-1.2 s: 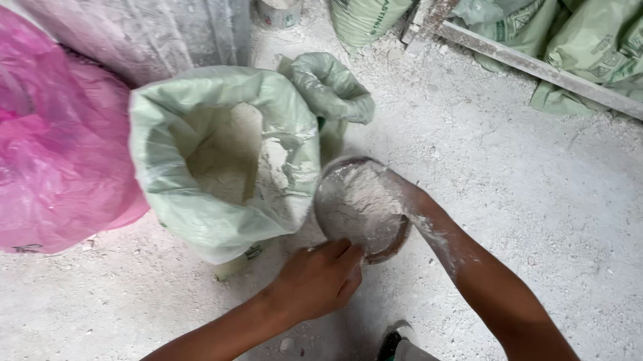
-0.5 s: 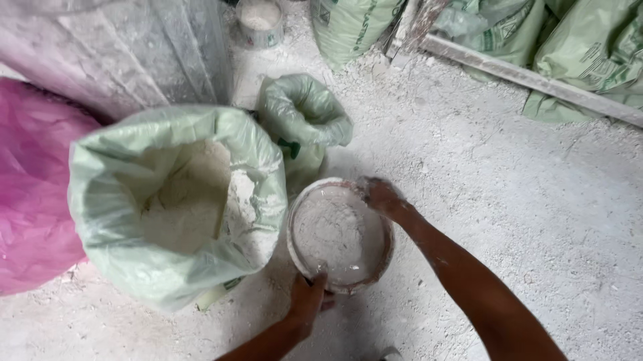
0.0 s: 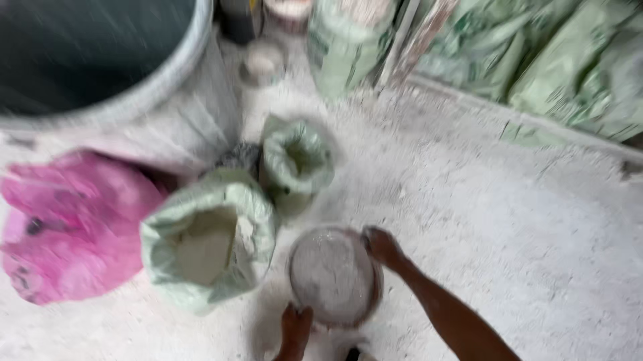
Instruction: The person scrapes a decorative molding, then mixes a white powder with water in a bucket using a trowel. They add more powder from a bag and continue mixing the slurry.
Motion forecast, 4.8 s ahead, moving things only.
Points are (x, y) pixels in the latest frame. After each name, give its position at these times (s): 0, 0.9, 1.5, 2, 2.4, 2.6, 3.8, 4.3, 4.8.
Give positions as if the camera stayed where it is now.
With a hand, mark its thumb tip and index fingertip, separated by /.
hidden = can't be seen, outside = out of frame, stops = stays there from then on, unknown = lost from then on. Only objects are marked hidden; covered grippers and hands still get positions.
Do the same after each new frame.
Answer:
small reddish-brown bucket of plaster slurry: (335, 277) outside outside outside outside stops
left hand: (313, 297)/(308, 297) outside outside outside outside outside outside outside outside
right hand: (357, 233)/(361, 237) outside outside outside outside outside outside outside outside

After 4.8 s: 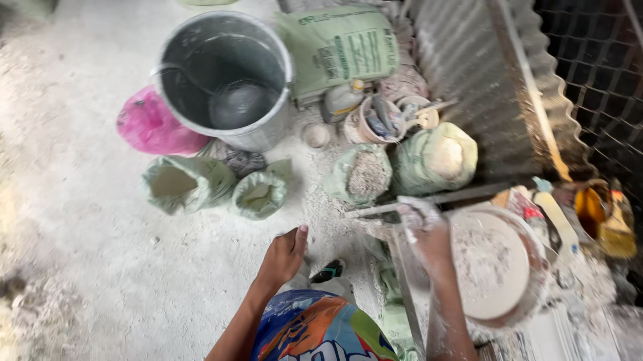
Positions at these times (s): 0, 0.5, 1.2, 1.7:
translucent water hose: (179, 69) (179, 69) (176, 96) (221, 149)
left hand: (303, 227)/(302, 246) (255, 210)/(250, 207) (164, 69)/(161, 68) (178, 146)/(186, 135)
right hand: (404, 215)/(403, 201) (328, 191)/(328, 185) (256, 177)/(260, 178) (207, 147)/(209, 130)

